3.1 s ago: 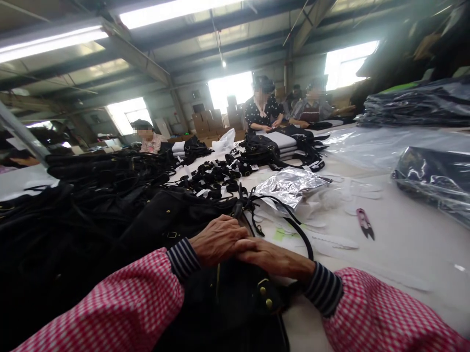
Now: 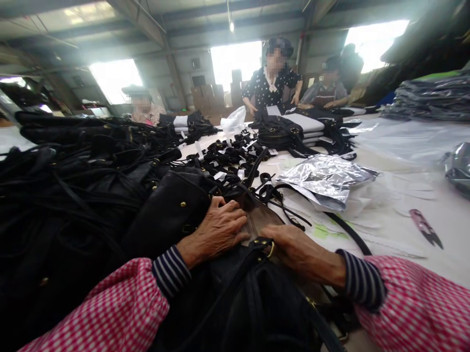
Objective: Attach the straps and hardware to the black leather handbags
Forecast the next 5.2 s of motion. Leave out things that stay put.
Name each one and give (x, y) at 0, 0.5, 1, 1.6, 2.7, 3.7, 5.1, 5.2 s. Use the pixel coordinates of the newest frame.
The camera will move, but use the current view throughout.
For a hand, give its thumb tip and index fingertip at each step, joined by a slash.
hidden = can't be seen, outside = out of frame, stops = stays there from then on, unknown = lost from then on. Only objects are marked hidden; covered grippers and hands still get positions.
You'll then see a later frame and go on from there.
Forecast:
black leather handbag with gold hardware: (228, 293) (239, 281) (241, 289) (237, 292) (239, 289) (242, 287) (225, 285) (225, 289)
small light green packet: (319, 231) (319, 231) (319, 231) (318, 236) (264, 226) hidden hidden hidden
left hand: (250, 234)/(243, 227) (251, 236)/(253, 242) (264, 250)/(255, 251) (257, 253)/(257, 253) (239, 254)/(261, 245) (262, 256)/(254, 258) (248, 218)/(260, 215) (245, 205)/(258, 197)
right hand: (268, 242)/(267, 247) (267, 251)/(269, 253) (334, 233)/(330, 235) (327, 240)/(323, 236) (271, 225)/(272, 229) (254, 231)/(255, 234) (257, 264)/(259, 257) (255, 266)/(257, 258)

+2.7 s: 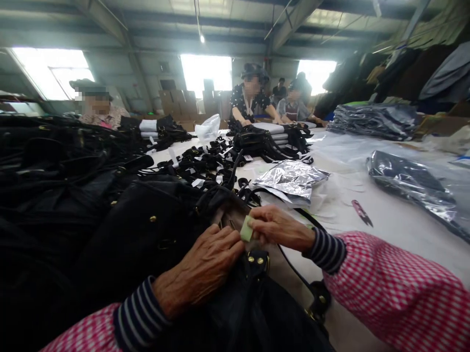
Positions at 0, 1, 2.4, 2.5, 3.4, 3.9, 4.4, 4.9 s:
black leather handbag with gold hardware: (228, 298) (230, 295) (212, 298) (213, 302) (219, 273) (233, 274) (251, 288) (248, 313)
left hand: (225, 261)/(245, 248) (248, 259)/(240, 262) (231, 224)/(242, 219) (227, 211)/(239, 202) (236, 178)/(229, 185) (235, 187)/(231, 189) (270, 217)/(274, 213) (279, 271)/(260, 282)
right hand: (253, 227)/(255, 231) (237, 236)/(238, 238) (242, 269)/(244, 261) (241, 271)/(242, 262) (238, 192)/(235, 193) (263, 209)/(261, 214) (269, 217)/(270, 223) (250, 194)/(249, 196)

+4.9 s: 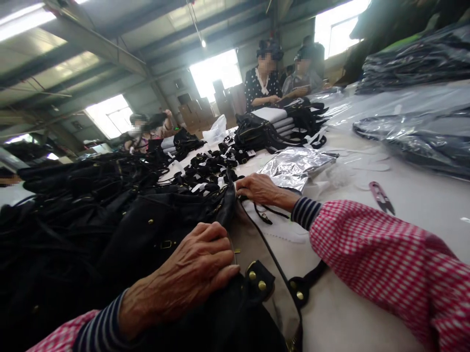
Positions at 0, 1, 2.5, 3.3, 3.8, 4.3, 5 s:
black leather handbag with gold hardware: (217, 303) (194, 309) (217, 290) (214, 292) (214, 284) (208, 270) (216, 294)
coiled black strap with white wrap: (242, 188) (242, 188) (241, 187) (234, 161) (272, 272) (275, 281) (275, 281)
left hand: (238, 268)/(225, 277) (206, 262)/(205, 268) (224, 238)/(223, 243) stops
right hand: (236, 193)/(237, 195) (236, 240)/(235, 237) (256, 184)/(250, 187) (231, 157)/(237, 141) (273, 246)/(259, 256) (346, 192)/(348, 194) (371, 242)/(405, 257)

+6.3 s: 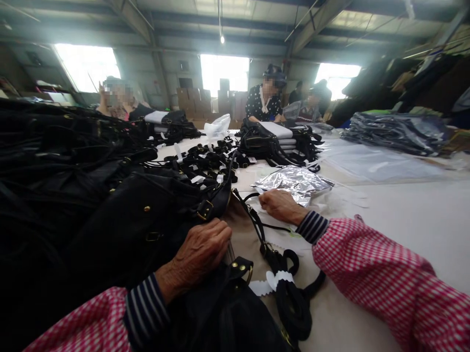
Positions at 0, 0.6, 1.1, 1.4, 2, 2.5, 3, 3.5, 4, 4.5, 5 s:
black leather handbag with gold hardware: (206, 308) (208, 306) (212, 280) (196, 316) (196, 324) (196, 326) (199, 327) (201, 319) (204, 314) (199, 311) (184, 322)
left hand: (225, 239)/(224, 246) (226, 239)/(225, 246) (223, 237)/(224, 244) (223, 230)/(222, 239) (221, 231)/(222, 238) (221, 234)/(226, 239) (222, 241)/(226, 239) (218, 233)/(224, 230) (219, 239)/(225, 238) (222, 231)/(224, 235) (223, 221)/(220, 223)
right hand: (266, 205)/(264, 209) (258, 207)/(253, 210) (254, 208)/(249, 212) (262, 213)/(264, 221) (237, 237)/(239, 240) (236, 236)/(238, 243) (235, 241)/(236, 244) (231, 241)/(225, 241) (233, 239)/(229, 241) (244, 230)/(236, 234) (256, 221)/(255, 227)

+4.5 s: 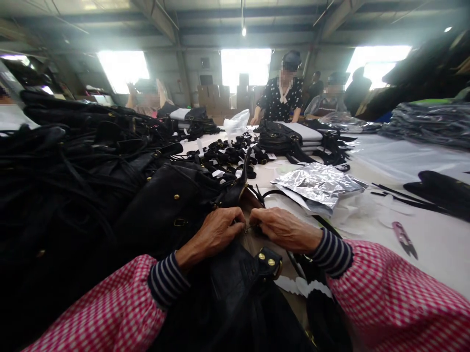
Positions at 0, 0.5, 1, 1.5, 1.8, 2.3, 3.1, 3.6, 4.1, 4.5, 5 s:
black leather handbag with gold hardware: (224, 293) (214, 299) (223, 272) stops
left hand: (241, 224)/(243, 228) (244, 214)/(240, 215) (248, 217)/(246, 219) (248, 215)/(247, 222) (246, 221)/(247, 225) (243, 225)/(245, 227) (245, 221)/(243, 229) (244, 225)/(244, 231) (245, 224)/(245, 229) (245, 229)/(245, 232) (247, 225)/(248, 228)
right hand: (264, 225)/(256, 228) (276, 217)/(275, 224) (256, 205)/(258, 211) (249, 211)/(252, 223) (248, 216)/(252, 226) (245, 218)/(251, 228) (253, 222)/(254, 224) (250, 227)/(252, 229) (250, 222)/(252, 226) (248, 227)/(252, 232) (251, 222)/(255, 225)

